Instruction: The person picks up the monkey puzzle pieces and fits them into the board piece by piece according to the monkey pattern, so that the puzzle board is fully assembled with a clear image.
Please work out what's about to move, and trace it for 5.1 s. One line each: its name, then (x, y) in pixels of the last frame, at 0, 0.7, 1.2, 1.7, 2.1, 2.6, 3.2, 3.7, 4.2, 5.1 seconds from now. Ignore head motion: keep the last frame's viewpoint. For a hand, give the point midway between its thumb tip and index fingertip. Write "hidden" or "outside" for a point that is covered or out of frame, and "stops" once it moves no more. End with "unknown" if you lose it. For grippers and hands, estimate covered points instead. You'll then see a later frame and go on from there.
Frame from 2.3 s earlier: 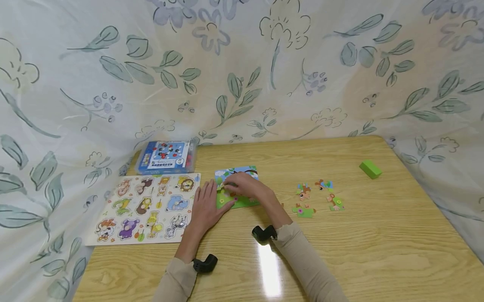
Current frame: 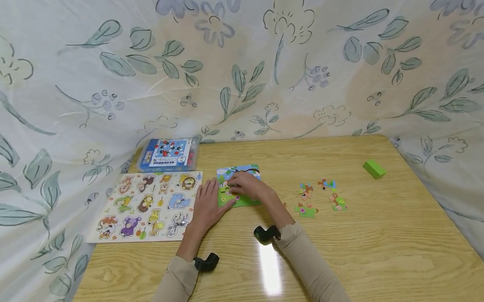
right hand: (229, 190) (226, 190) (226, 192) (251, 180) (290, 184) (312, 189) (309, 195) stops

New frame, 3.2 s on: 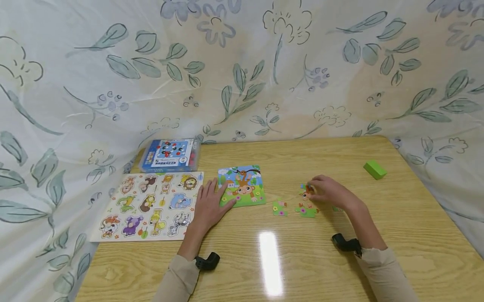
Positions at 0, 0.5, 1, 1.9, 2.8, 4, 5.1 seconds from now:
jigsaw piece with monkey face: (307, 190) (307, 191) (306, 191) (305, 189) (291, 190) (242, 186) (242, 186)
right hand: (310, 193) (311, 195) (310, 194) (310, 192) (294, 192) (243, 187) (242, 189)

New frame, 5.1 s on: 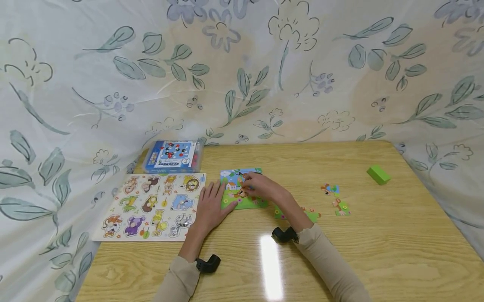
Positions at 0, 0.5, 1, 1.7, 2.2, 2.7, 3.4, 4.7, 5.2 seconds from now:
right hand: (244, 192) (244, 192) (244, 193) (243, 193) (244, 193) (255, 184) (332, 189) (332, 193) (332, 195)

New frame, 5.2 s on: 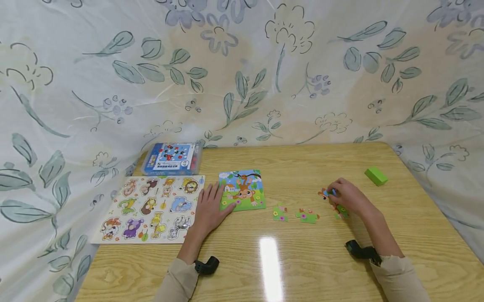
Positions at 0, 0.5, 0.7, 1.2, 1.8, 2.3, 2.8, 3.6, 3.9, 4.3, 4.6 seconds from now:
jigsaw piece with monkey eye and blue sky: (328, 193) (328, 193) (328, 192) (330, 187) (326, 179) (308, 177) (266, 175) (250, 184) (250, 186) stops
right hand: (331, 196) (333, 197) (333, 195) (332, 189) (331, 180) (311, 172) (270, 174) (253, 185) (251, 188) stops

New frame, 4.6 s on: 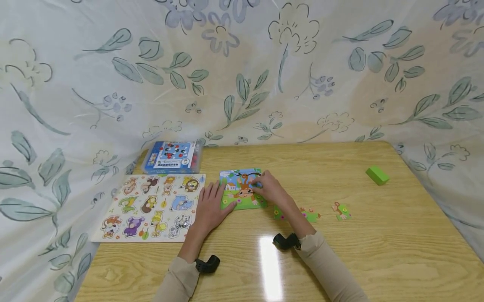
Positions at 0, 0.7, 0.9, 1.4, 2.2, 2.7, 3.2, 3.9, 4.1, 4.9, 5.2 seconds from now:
right hand: (252, 189) (252, 191) (252, 192) (254, 197) (252, 196) (253, 200) (252, 201) (251, 202) (252, 200) (284, 210) (286, 212)

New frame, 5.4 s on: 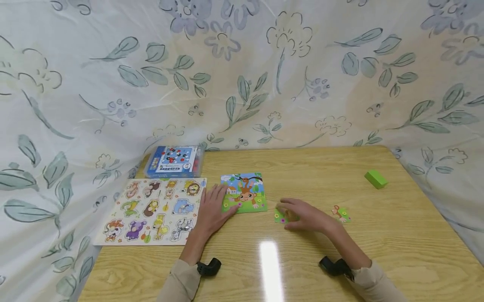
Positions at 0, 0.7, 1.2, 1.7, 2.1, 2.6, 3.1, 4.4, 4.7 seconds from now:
green jigsaw corner piece with yellow and purple flowers: (281, 216) (282, 217) (281, 216) (281, 216) (276, 211) (248, 201) (230, 199) stops
right hand: (284, 217) (283, 220) (283, 220) (282, 220) (277, 215) (252, 203) (232, 206) stops

